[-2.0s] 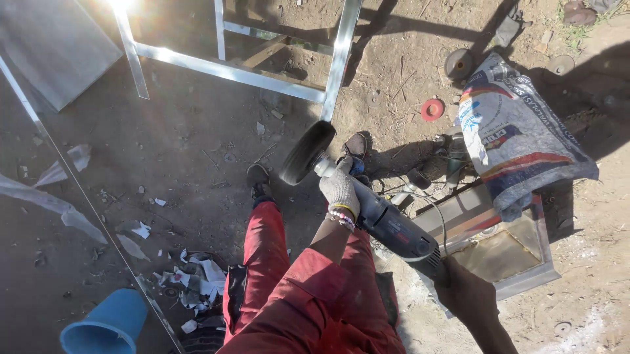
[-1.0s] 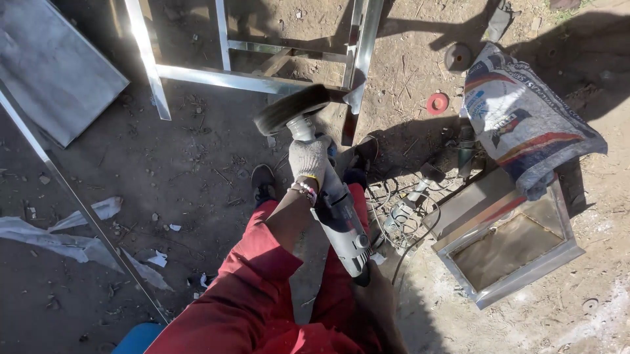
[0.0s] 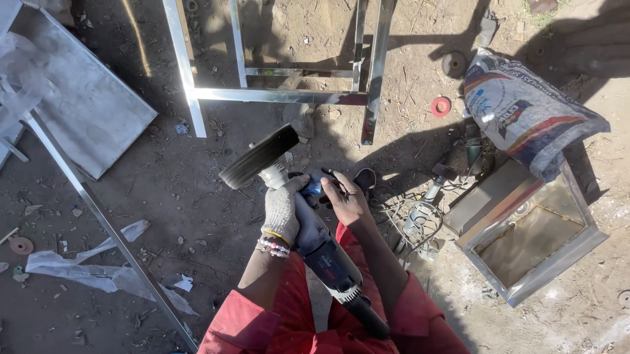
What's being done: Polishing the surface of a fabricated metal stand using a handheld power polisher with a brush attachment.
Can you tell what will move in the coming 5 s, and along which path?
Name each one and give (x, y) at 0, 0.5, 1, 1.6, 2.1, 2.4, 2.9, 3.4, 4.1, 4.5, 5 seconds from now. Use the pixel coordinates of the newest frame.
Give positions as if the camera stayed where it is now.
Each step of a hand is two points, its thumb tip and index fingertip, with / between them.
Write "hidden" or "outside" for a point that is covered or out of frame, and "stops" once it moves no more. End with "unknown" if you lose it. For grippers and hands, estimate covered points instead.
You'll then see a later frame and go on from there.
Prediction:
handheld power polisher with brush wheel: (310, 231) (310, 237) (317, 201) (341, 186) (323, 185) (351, 189) (324, 197) (319, 195) (249, 181) (333, 194) (244, 179)
small blue polishing compound bar: (313, 188) (312, 190) (331, 164) hidden hidden hidden hidden hidden (250, 144) stops
left hand: (308, 175)/(298, 181) (315, 177)/(305, 180) (329, 153)/(327, 154) (362, 146)/(358, 138) (339, 139)/(333, 136) (366, 150)/(360, 146) (333, 149)/(329, 145) (323, 145)/(319, 140) (244, 134)/(236, 135) (333, 145)/(329, 142) (249, 130)/(237, 122)
right hand: (332, 190)/(325, 180) (345, 221)/(342, 210) (328, 279)/(342, 269) (320, 254)/(323, 249) (314, 254)/(318, 245) (334, 266)/(338, 266) (319, 262)/(323, 258) (315, 259)/(318, 257) (279, 254)/(283, 243) (315, 279)/(325, 269) (263, 259)/(267, 246)

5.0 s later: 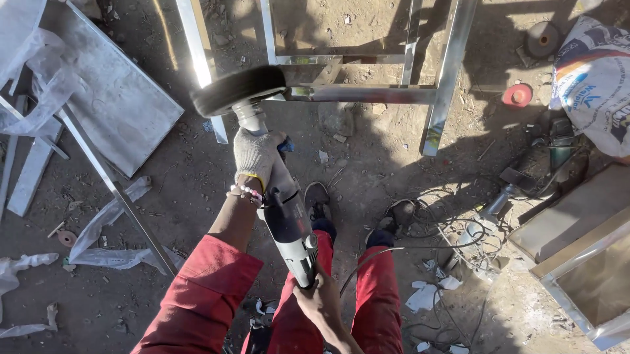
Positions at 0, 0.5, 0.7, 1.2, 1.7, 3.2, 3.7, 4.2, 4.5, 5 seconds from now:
handheld power polisher with brush wheel: (279, 192) (408, 205) (425, 219) (286, 185) (255, 162) (283, 169) (282, 166) (270, 187) (241, 192) (229, 217)
small blue polishing compound bar: (286, 147) (289, 145) (290, 145) (292, 144) (249, 120) (268, 119) (267, 114) (253, 135) (220, 129) (202, 164)
left hand: (285, 134)/(271, 123) (428, 149)/(419, 137) (443, 161)/(443, 154) (291, 134)/(277, 133) (244, 118)/(228, 121) (254, 118)/(261, 128) (253, 113)/(258, 128) (222, 142)/(244, 142) (207, 127)/(205, 135) (193, 159)/(196, 169)
right hand: (299, 285)/(303, 269) (376, 298)/(386, 295) (388, 302)/(395, 307) (319, 270)/(324, 257) (329, 239)/(330, 215) unknown

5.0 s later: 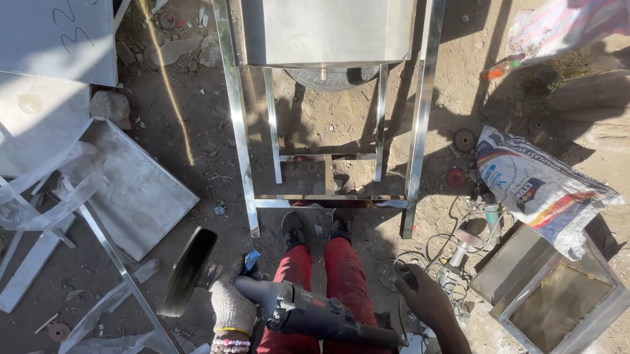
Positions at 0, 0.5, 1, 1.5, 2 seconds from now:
handheld power polisher with brush wheel: (274, 300) (244, 306) (260, 305) (279, 274) (286, 283)
small blue polishing compound bar: (251, 261) (232, 278) (233, 275) (282, 233) (310, 245)
left hand: (243, 257)/(248, 266) (227, 275)/(242, 274) (209, 291)/(230, 282) (268, 241)/(269, 233) (270, 249)/(275, 251)
right hand: (394, 279)/(397, 273) (363, 154)/(367, 144) (306, 267)/(310, 266) (295, 263)/(284, 214) (301, 246)/(301, 235)

